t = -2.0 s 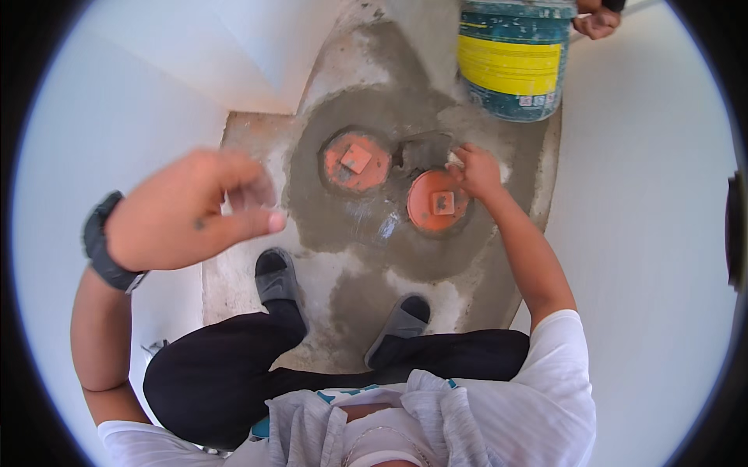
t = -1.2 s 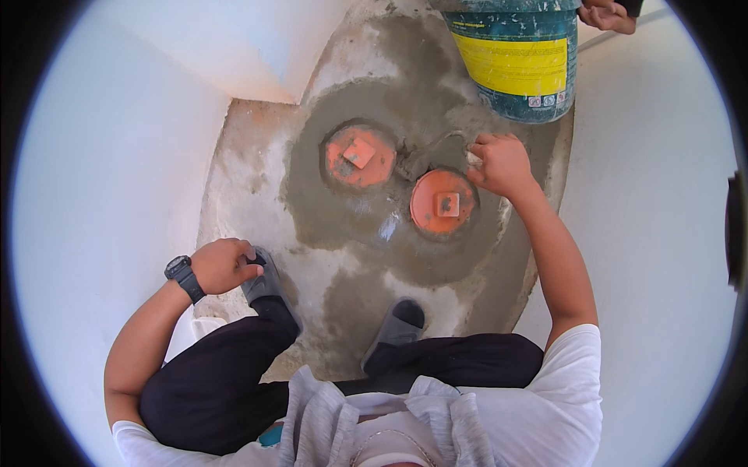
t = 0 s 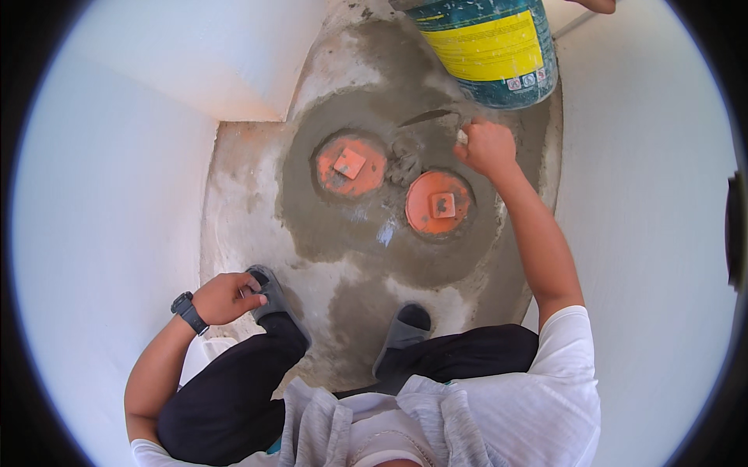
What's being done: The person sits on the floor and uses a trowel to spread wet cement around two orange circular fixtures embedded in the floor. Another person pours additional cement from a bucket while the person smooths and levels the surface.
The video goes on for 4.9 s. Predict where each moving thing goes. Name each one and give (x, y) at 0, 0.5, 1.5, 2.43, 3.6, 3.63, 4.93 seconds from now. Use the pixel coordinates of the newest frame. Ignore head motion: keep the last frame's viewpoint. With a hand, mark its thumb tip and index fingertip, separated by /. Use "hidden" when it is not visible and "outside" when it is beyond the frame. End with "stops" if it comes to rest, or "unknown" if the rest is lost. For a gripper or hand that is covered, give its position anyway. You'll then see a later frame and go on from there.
small trowel with pale wooden handle: (439, 117) (438, 137) (434, 148) (448, 157) (443, 162) (443, 162) (412, 159)
right hand: (462, 147)/(468, 139) (456, 168)/(466, 162) (458, 182)/(465, 175) (480, 177)/(482, 168) (481, 182)/(482, 173) (478, 183)/(479, 173) (447, 162)/(444, 162)

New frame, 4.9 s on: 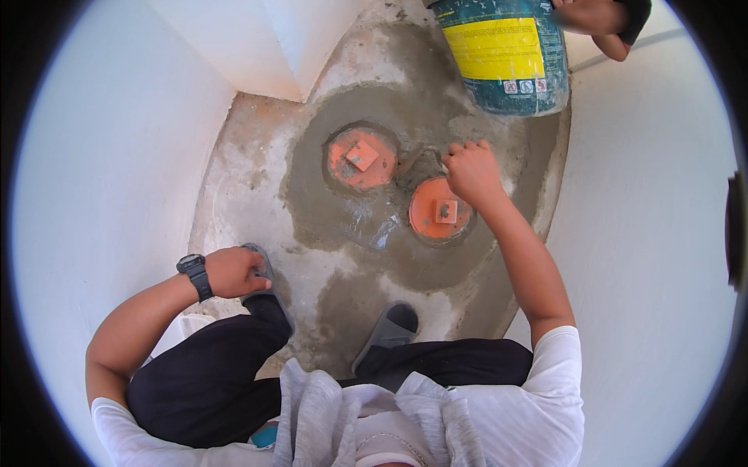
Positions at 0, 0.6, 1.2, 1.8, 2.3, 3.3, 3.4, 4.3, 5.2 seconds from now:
small trowel with pale wooden handle: (425, 161) (423, 144) (417, 151) (427, 145) (465, 168) (443, 149) (436, 152) (396, 230) (458, 181)
left hand: (267, 286)/(256, 272) (264, 287)/(253, 273) (268, 282)/(258, 268) (267, 280)/(258, 267) (268, 276)/(260, 264) (261, 276)/(254, 267) (262, 276)/(256, 267) (283, 276)/(273, 261) (277, 285)/(269, 271)
right hand: (459, 169)/(456, 169) (456, 160)/(453, 156) (457, 163)/(455, 164) (463, 162)/(460, 161) (486, 190)/(496, 183) (470, 161)/(480, 154) (463, 167)/(472, 159) (416, 243)/(412, 262) (475, 213)/(488, 210)

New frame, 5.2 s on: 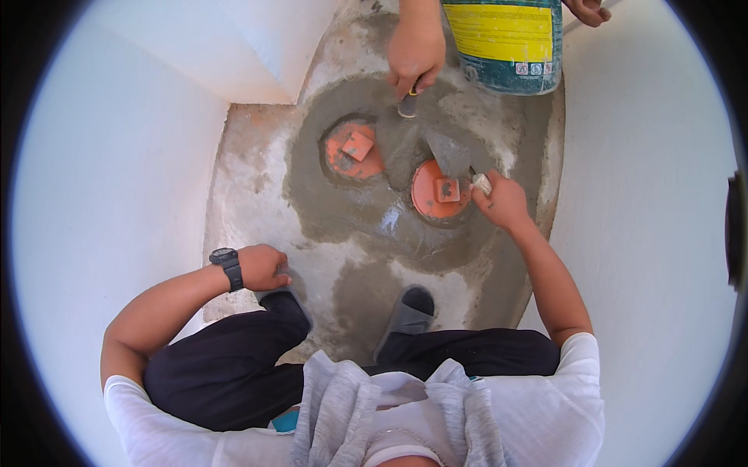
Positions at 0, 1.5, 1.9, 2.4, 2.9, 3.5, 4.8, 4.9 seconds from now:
small trowel with pale wooden handle: (455, 160) (447, 129) (445, 144) (410, 131) (413, 122) (414, 135) (422, 157) (433, 135)
left hand: (288, 282)/(280, 270) (280, 292)/(272, 287) (284, 294)/(277, 290) (280, 295)/(271, 293) (278, 291)/(267, 288) (280, 285)/(271, 281) stops
right hand: (475, 190)/(489, 186) (460, 160)/(463, 144) (468, 168)/(471, 153) (451, 132)/(440, 125) (457, 126)/(447, 118) (457, 140)/(447, 133) (453, 183)/(452, 168) (463, 167)/(465, 154)

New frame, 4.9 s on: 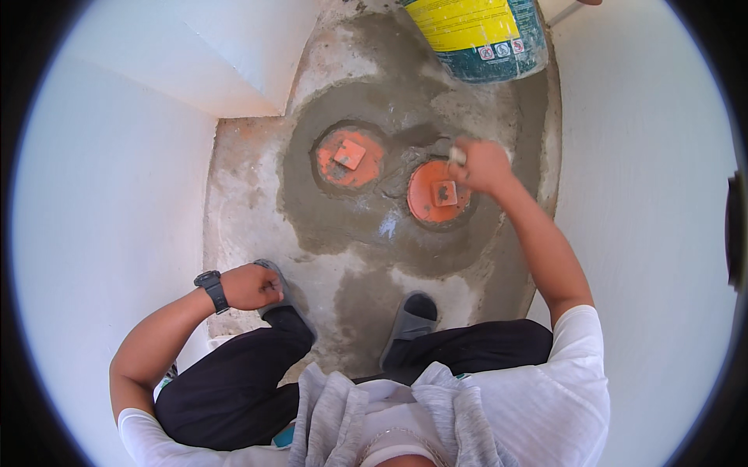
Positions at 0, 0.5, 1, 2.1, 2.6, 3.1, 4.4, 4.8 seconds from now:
small trowel with pale wooden handle: (425, 138) (419, 128) (412, 173) (398, 217) (400, 228) (387, 223) (354, 229) (366, 232)
left hand: (278, 298)/(275, 294) (273, 305)/(269, 302) (276, 301)/(272, 297) (287, 293)/(282, 288) (319, 307)/(297, 311) (325, 312)/(300, 311) (329, 304)/(299, 307) (327, 304)/(299, 307)
right hand: (459, 168)/(460, 155) (443, 134)/(454, 125) (438, 180)/(453, 177) (420, 245)/(433, 230) (405, 261)/(420, 266) (380, 254)/(397, 265) (345, 261)/(363, 263) (365, 261)/(384, 265)

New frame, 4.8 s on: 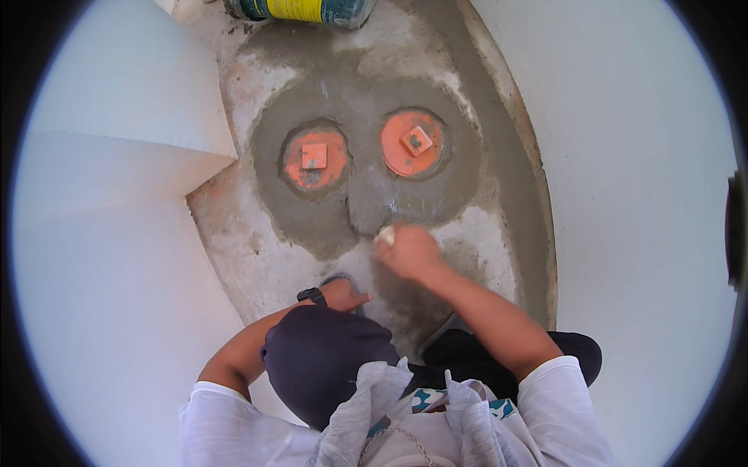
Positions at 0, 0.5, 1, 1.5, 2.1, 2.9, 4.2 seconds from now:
small trowel with pale wooden handle: (367, 215) (388, 157) (383, 161) (398, 170) (399, 172) (404, 182) (418, 187)
right hand: (381, 241)/(399, 234) (408, 156)/(408, 170) (398, 167)/(400, 179) (421, 176)/(426, 187) (422, 175)/(428, 188) (424, 183)/(430, 192) (438, 189)/(447, 195)

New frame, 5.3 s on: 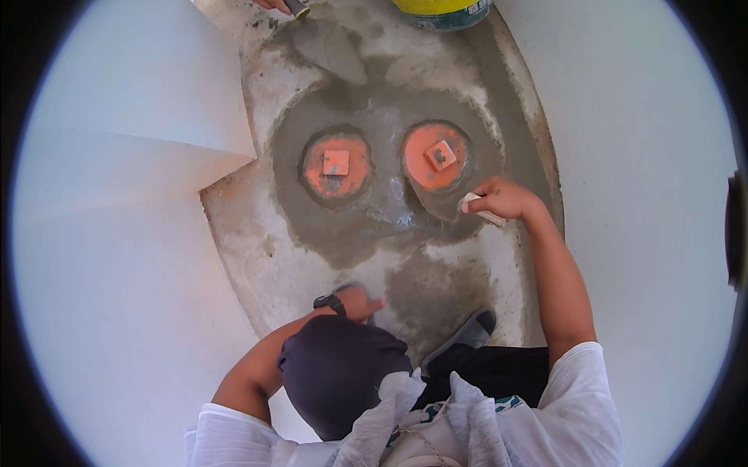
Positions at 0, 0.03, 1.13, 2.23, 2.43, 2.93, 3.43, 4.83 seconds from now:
small trowel with pale wooden handle: (441, 202) (441, 202) (446, 201) (433, 199) (428, 201) (441, 209) (448, 210) (403, 146)
right hand: (466, 210)/(474, 210) (466, 209)/(474, 209) (467, 204)/(481, 211) (455, 209)/(468, 206) (451, 211)/(464, 207) (469, 219)/(478, 210) (477, 220)/(483, 211) (410, 168)/(424, 168)

